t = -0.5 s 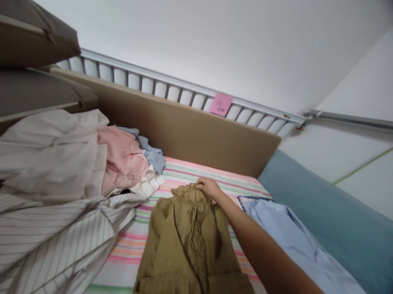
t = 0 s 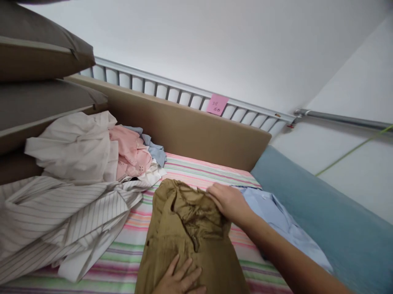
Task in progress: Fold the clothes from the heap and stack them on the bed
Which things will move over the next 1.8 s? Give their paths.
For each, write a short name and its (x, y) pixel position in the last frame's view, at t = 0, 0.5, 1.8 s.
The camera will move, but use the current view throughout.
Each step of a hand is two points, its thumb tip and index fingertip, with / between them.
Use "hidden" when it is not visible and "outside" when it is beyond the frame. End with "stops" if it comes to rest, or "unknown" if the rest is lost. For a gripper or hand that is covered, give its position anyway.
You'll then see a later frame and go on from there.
olive-brown blouse: (187, 241) outside outside
left hand: outside/(211, 287) outside (155, 274)/(147, 276)
right hand: (210, 195)/(209, 199) outside (235, 266)/(232, 269)

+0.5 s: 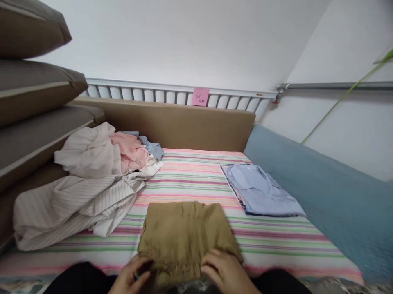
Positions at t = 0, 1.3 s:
left hand: (150, 271)/(152, 262) (157, 228)/(153, 232)
right hand: (205, 263)/(205, 269) (217, 219)/(217, 223)

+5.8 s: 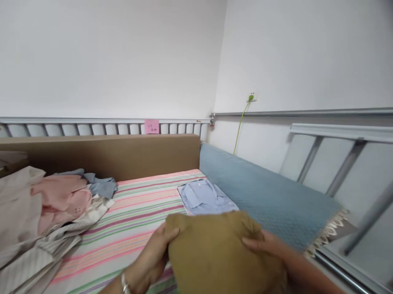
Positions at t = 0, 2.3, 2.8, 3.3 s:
olive-brown blouse: (218, 253) (209, 197) (207, 195) (211, 200)
left hand: (182, 228)/(186, 220) (115, 287)/(120, 270) (179, 219)/(183, 215) (197, 205)/(197, 200)
right hand: (243, 239)/(232, 222) (196, 203)/(190, 193) (200, 194)/(193, 187) (203, 204)/(195, 196)

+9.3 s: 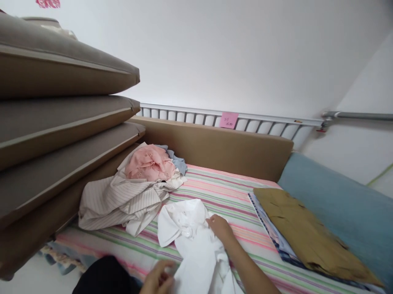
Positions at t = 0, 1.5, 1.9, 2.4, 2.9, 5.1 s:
white collared blouse: (195, 249) (197, 252) (198, 255) (199, 261) (197, 259) (256, 256)
left hand: (172, 262)/(172, 253) (180, 212)/(179, 213) (174, 210)/(175, 211) (201, 232)/(208, 228) (185, 210)/(189, 210) (203, 167)/(200, 170)
right hand: (209, 218)/(211, 220) (221, 222)/(221, 218) (224, 224)/(225, 230) (218, 224)/(216, 225) (235, 237)/(225, 219) outside/(381, 243)

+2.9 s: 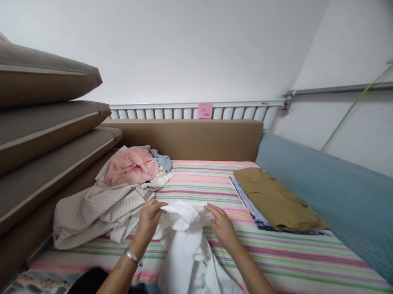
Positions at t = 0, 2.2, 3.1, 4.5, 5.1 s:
white collared blouse: (187, 249) (235, 235) (195, 196) (189, 220) (190, 220)
left hand: (164, 207)/(168, 206) (169, 163)/(168, 166) (106, 109)/(108, 117) (132, 241)/(138, 244) (155, 244)/(162, 234)
right hand: (214, 221)/(205, 207) (323, 198)/(311, 199) (258, 117)/(250, 123) (240, 258)/(234, 254) (233, 241)/(227, 235)

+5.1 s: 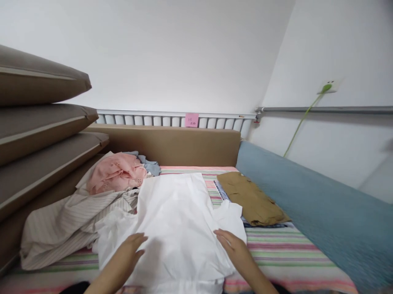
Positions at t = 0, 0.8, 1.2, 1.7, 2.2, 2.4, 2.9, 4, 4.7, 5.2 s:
white collared blouse: (175, 229) (175, 229) (175, 229) (175, 229) (175, 229) (178, 233) (177, 230) (178, 229) (177, 210) (178, 213)
left hand: (142, 251)/(149, 240) (168, 221)/(166, 210) (167, 208)/(166, 199) (160, 210)/(159, 202) outside (155, 293)/(150, 281) (153, 273)/(151, 281) (152, 265)/(152, 273) (155, 226)/(152, 213) (155, 240)/(158, 235)
right hand: (216, 238)/(210, 234) (190, 221)/(191, 212) (182, 207)/(181, 200) (201, 207)/(200, 201) outside (223, 282)/(224, 274) (211, 264)/(211, 271) (210, 253)/(210, 251) unknown

